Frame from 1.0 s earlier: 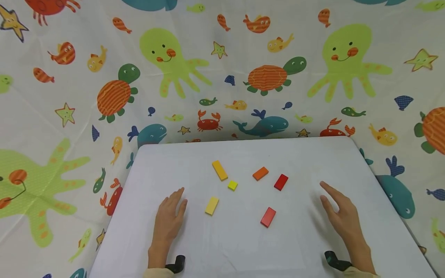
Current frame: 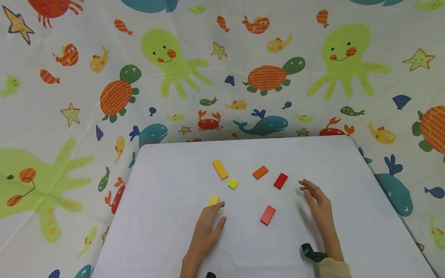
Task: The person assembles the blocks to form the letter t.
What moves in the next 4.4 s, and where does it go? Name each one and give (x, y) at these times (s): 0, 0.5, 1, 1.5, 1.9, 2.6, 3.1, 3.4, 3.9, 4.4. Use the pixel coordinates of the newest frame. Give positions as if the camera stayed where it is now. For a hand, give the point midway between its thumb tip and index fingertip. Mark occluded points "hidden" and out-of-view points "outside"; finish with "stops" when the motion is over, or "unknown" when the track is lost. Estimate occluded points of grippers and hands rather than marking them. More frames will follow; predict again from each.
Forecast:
left hand: (221, 212) (241, 219) (259, 222) (261, 226) (259, 226) (259, 226) (256, 224) (248, 211) (221, 179) (232, 181)
right hand: (301, 187) (295, 185) (287, 182) (284, 184) (283, 184) (282, 184) (283, 183) (280, 184) (269, 186) (260, 185)

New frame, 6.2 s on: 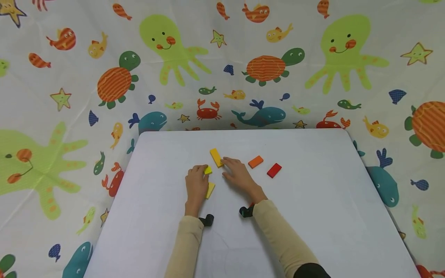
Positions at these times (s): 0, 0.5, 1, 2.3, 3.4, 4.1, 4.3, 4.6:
small yellow square block: (208, 171) (207, 170) (207, 170) (207, 168) (209, 162) stops
pale yellow rectangular block: (210, 190) (210, 190) (208, 189) (212, 177) (218, 170) (221, 169) stops
long golden yellow block: (217, 158) (217, 158) (217, 159) (227, 167) (233, 173) (234, 177) stops
left hand: (203, 170) (198, 179) (206, 188) (209, 176) (214, 170) (218, 169) stops
right hand: (217, 168) (216, 169) (218, 170) (226, 176) (229, 177) (230, 182) stops

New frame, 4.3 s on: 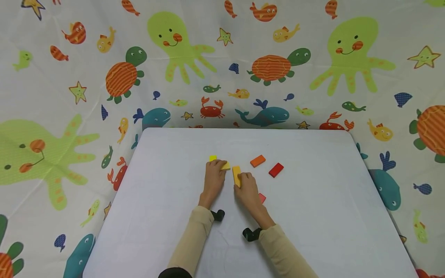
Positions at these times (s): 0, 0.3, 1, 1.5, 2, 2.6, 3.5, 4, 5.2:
orange rectangular block: (258, 161) (258, 161) (258, 161) (258, 161) (258, 161) (258, 161) (256, 162) (254, 163) (246, 165)
left hand: (222, 167) (223, 166) (227, 168) (230, 169) stops
right hand: (233, 181) (234, 181) (233, 183) (232, 183) (233, 183) (239, 177) (251, 164) (250, 164) (241, 166)

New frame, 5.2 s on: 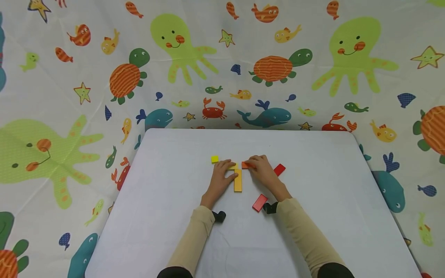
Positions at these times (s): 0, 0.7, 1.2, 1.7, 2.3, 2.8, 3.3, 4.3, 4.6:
right hand: (243, 166) (239, 168) (238, 168) (240, 168) (245, 174) (248, 185) (252, 193) (254, 202) (255, 205)

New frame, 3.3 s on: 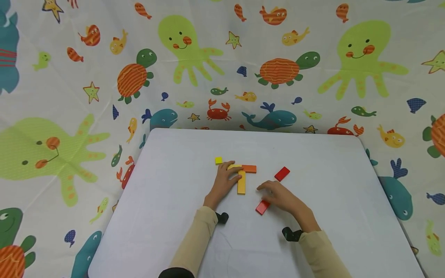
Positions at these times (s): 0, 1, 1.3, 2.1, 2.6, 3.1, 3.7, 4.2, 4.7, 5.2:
coral red rectangular block: (263, 206) (263, 206) (263, 206) (262, 206) (263, 204) (265, 204) (265, 204) (265, 204) (264, 202) (260, 194)
right hand: (256, 195) (258, 205) (258, 207) (258, 207) (259, 206) (263, 205) (260, 205) (259, 206) (258, 204) (255, 197)

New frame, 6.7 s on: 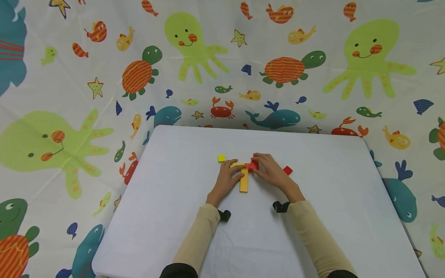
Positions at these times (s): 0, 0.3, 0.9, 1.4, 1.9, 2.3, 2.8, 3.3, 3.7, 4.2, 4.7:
coral red rectangular block: (254, 164) (252, 160) (250, 156) (247, 156) (245, 156) (244, 156) (243, 153) (244, 154) (242, 155) stops
left hand: (241, 171) (241, 171) (241, 171) (241, 171) (241, 171) (240, 169) (238, 164) (238, 165) (235, 167) stops
right hand: (248, 166) (247, 162) (245, 158) (241, 158) (239, 158) (239, 156) (239, 152) (241, 156) (239, 158) (237, 160) (237, 162)

